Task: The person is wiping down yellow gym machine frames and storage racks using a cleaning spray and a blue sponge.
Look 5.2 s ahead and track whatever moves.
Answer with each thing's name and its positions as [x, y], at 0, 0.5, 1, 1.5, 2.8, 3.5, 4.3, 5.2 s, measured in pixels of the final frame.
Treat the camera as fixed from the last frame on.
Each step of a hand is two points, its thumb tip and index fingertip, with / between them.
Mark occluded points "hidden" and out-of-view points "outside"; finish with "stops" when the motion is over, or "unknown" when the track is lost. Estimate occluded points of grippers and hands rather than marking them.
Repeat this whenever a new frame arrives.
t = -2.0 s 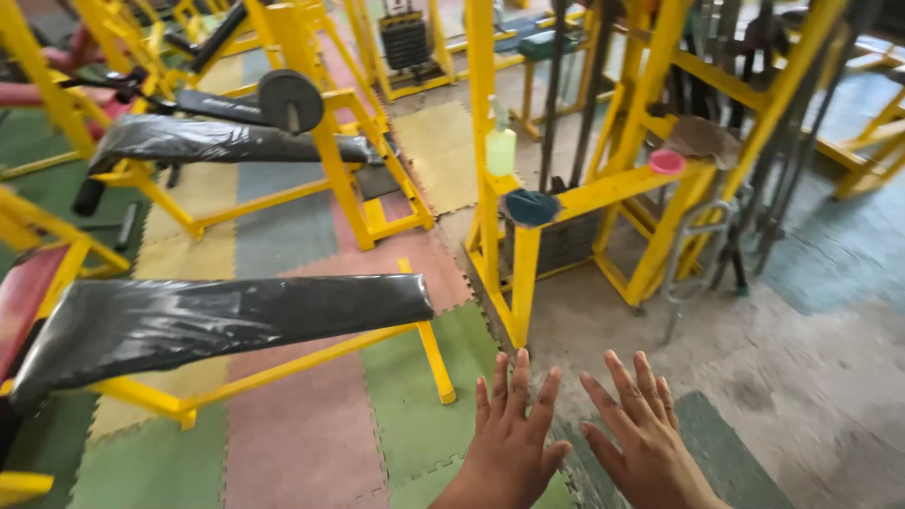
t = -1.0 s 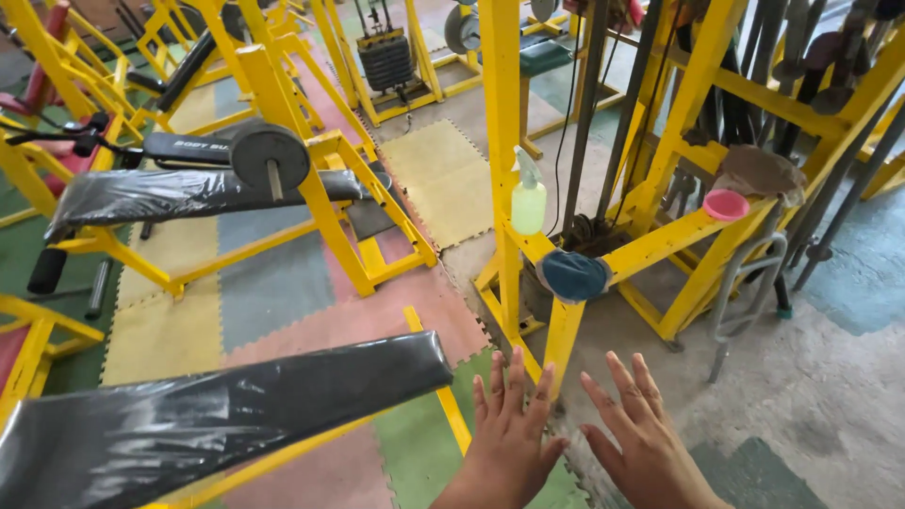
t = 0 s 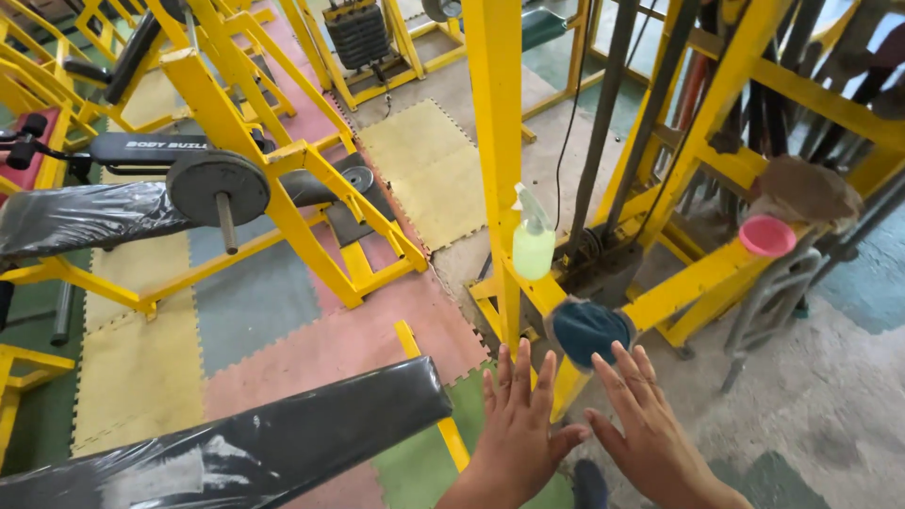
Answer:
pale green spray bottle: [533, 240] [533, 240] [533, 240] [530, 238] [660, 306] [659, 379] [646, 432] [700, 493]
round blue sponge with gray-brown backing: [590, 332] [590, 332] [590, 332] [590, 332] [585, 326] [569, 305] [592, 331] [719, 423]
left hand: [588, 431]/[548, 355] [588, 342]/[542, 289] [592, 294]/[543, 256] [591, 284]/[542, 254] [609, 369]/[603, 318] [561, 300]/[566, 292] [570, 312]/[601, 320] [689, 431]/[707, 406]
right hand: [592, 417]/[601, 360] [582, 320]/[593, 270] [544, 273]/[563, 227] [528, 242]/[533, 218] [655, 301]/[659, 284] [644, 366]/[643, 322] [628, 417]/[622, 383] [691, 486]/[716, 443]

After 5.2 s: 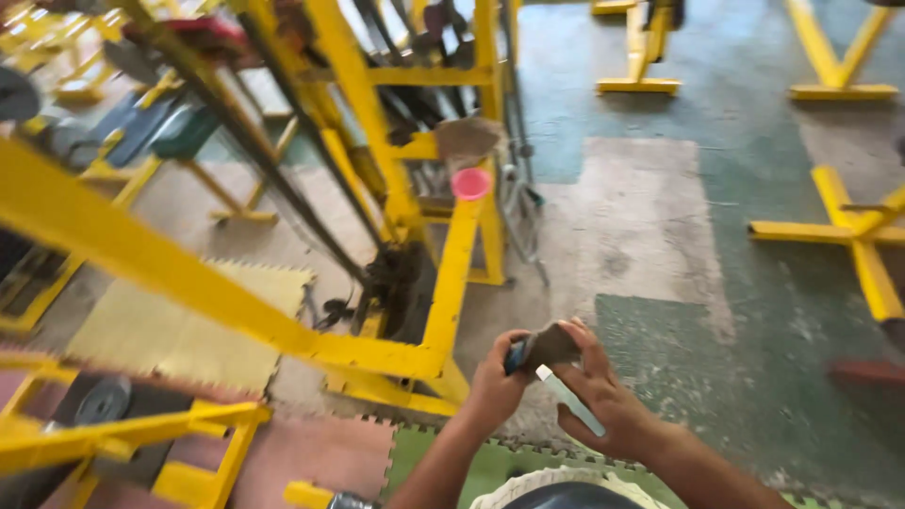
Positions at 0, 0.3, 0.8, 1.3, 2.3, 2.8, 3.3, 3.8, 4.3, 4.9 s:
pale green spray bottle: [573, 407] [641, 428] outside outside outside outside outside outside hidden hidden
round blue sponge with gray-brown backing: [542, 348] [614, 369] [848, 447] outside outside outside outside outside hidden hidden
left hand: [536, 367]/[530, 339] [597, 381]/[596, 346] [767, 471]/[778, 402] outside outside outside outside outside unknown
right hand: [564, 410]/[549, 367] [627, 428]/[621, 372] [817, 505]/[850, 457] outside outside outside outside outside unknown

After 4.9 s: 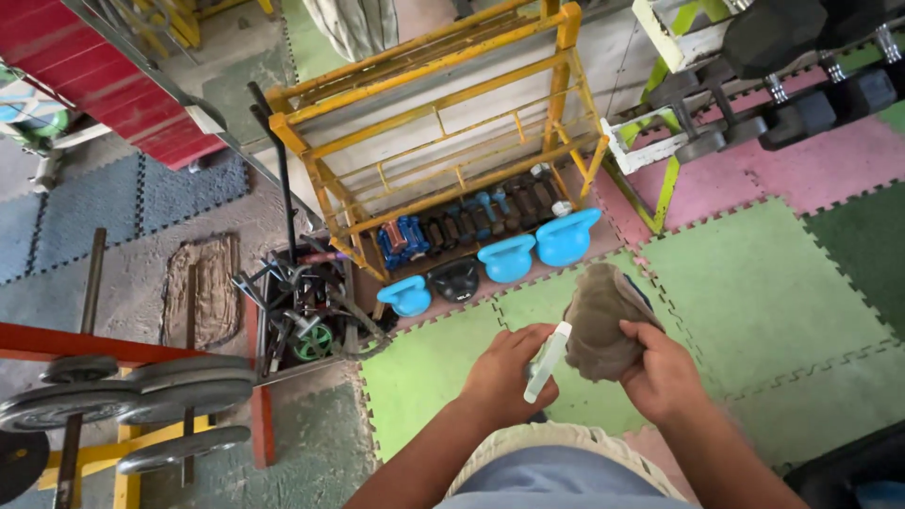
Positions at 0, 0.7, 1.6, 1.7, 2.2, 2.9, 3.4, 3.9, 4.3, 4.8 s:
pale green spray bottle: [544, 365] [576, 285] [539, 171] [542, 168] [573, 127] [600, 127] [594, 143] [601, 138] [585, 113] [541, 110]
round blue sponge with gray-brown backing: [609, 321] [648, 265] [619, 173] [627, 176] [637, 130] [645, 139] [641, 164] [642, 158] [631, 121] [596, 115]
left hand: [549, 384]/[559, 330] [578, 301]/[593, 259] [540, 187]/[547, 150] [544, 185]/[548, 148] [581, 138]/[576, 110] [607, 133]/[595, 121] [605, 142]/[588, 143] [611, 140]/[596, 136] [591, 114]/[583, 103] [549, 111]/[536, 97]
right hand: [628, 321]/[611, 309] [671, 261]/[658, 248] [634, 167]/[634, 161] [638, 172]/[640, 166] [653, 117]/[644, 118] [657, 128]/[652, 132] [651, 154]/[647, 159] [652, 149]/[647, 154] [638, 121]/[635, 119] [592, 134]/[586, 115]

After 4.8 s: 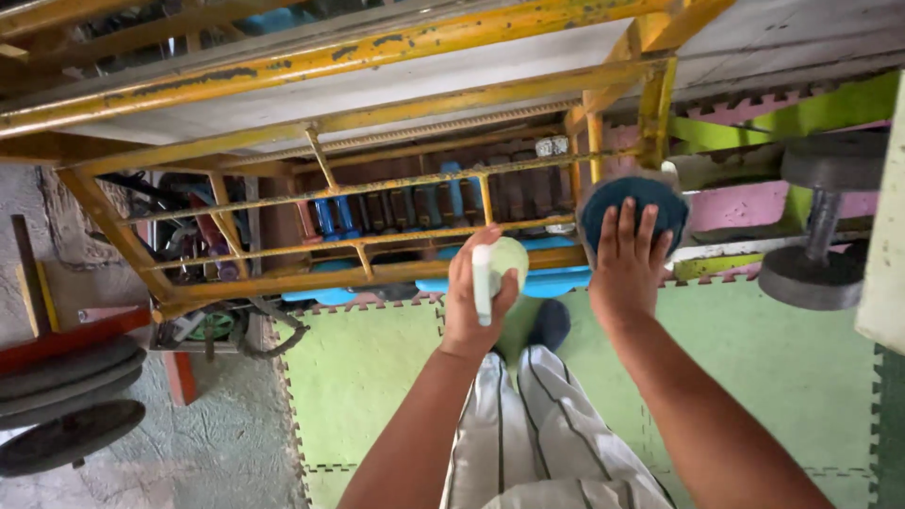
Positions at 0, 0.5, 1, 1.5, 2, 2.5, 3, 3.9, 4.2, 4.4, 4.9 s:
pale green spray bottle: [495, 273] [446, 268] [456, 269] [455, 266] [461, 268] [462, 268] [459, 265] [486, 276] [522, 293] [556, 327] [575, 342]
round blue sponge with gray-brown backing: [632, 219] [529, 217] [531, 219] [565, 249] [551, 258] [596, 249] [548, 251] [659, 296] [656, 302] stops
left hand: [513, 273]/[494, 235] [462, 269]/[440, 235] [475, 268]/[452, 234] [473, 266]/[451, 232] [476, 267]/[454, 233] [476, 269]/[455, 233] [476, 265]/[453, 232] [508, 284]/[482, 235] [531, 297]/[528, 243] [558, 347]/[570, 289] [572, 360]/[572, 316]
right hand: [607, 253]/[614, 209] [527, 256]/[510, 222] [514, 257]/[504, 219] [566, 280]/[547, 258] [526, 286]/[526, 277] [594, 280]/[584, 256] [539, 285]/[530, 272] [667, 303]/[672, 276] [666, 316]/[665, 290] [666, 315]/[668, 289] [666, 324]/[664, 296]

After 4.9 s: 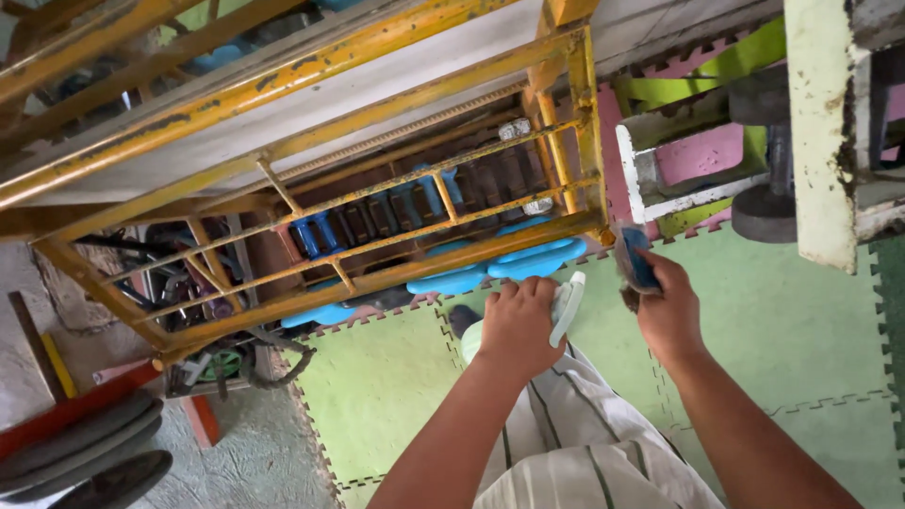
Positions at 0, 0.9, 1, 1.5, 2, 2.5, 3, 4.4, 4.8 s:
pale green spray bottle: [557, 314] [471, 322] [462, 328] [368, 348] [258, 335] [273, 323] [276, 323] [275, 328] [277, 331]
round blue sponge with gray-brown backing: [636, 263] [584, 233] [582, 232] [568, 232] [385, 282] [494, 246] [375, 284] [438, 234] [344, 257]
left hand: [557, 331]/[551, 289] [486, 340]/[457, 320] [467, 347]/[446, 325] [380, 349]/[363, 312] [274, 329]/[238, 304] [290, 316]/[254, 290] [293, 317]/[259, 294] [292, 321]/[254, 298] [295, 324]/[257, 304]
right hand: [645, 280]/[639, 254] [601, 271]/[582, 234] [593, 269]/[576, 230] [539, 265]/[545, 225] [368, 313]/[362, 284] [489, 280]/[468, 261] [366, 318]/[351, 288] [446, 267]/[425, 232] [348, 296]/[325, 268]

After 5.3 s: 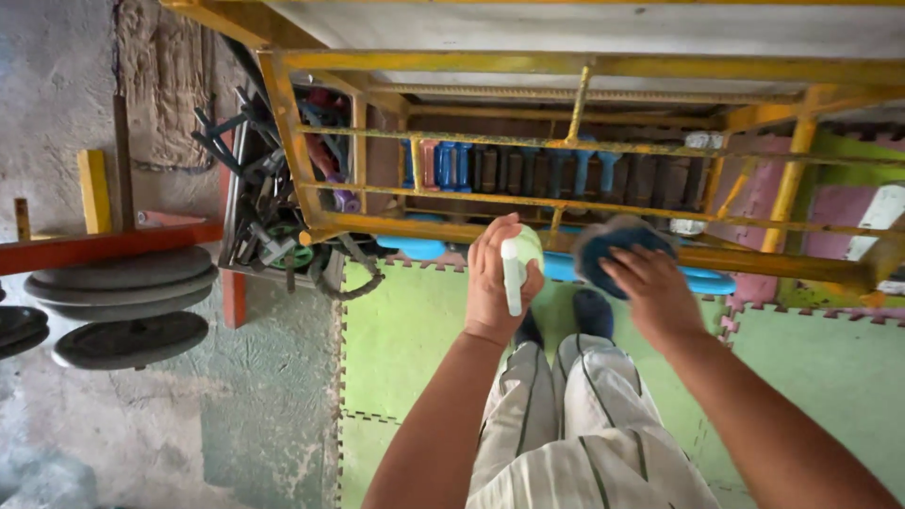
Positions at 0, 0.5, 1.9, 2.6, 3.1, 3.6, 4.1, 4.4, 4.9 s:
pale green spray bottle: [518, 264] [485, 344] [564, 358] [490, 312] [472, 299] [423, 313] [404, 309] [391, 302] [353, 313]
round blue sponge with gray-brown backing: [622, 254] [651, 252] [710, 248] [585, 247] [573, 245] [484, 240] [488, 242] [515, 241] [369, 226]
left hand: [533, 263]/[515, 227] [500, 336]/[476, 303] [579, 369]/[550, 328] [501, 337]/[479, 306] [480, 320]/[466, 292] [433, 327]/[417, 300] [415, 322]/[399, 291] [403, 310]/[388, 278] [365, 320]/[344, 293]
right hand: [635, 290]/[607, 262] [636, 274]/[630, 251] [705, 272]/[702, 247] [576, 282]/[564, 248] [578, 278]/[569, 243] [471, 255]/[462, 231] [504, 275]/[473, 239] [515, 276]/[504, 238] [371, 253]/[353, 224]

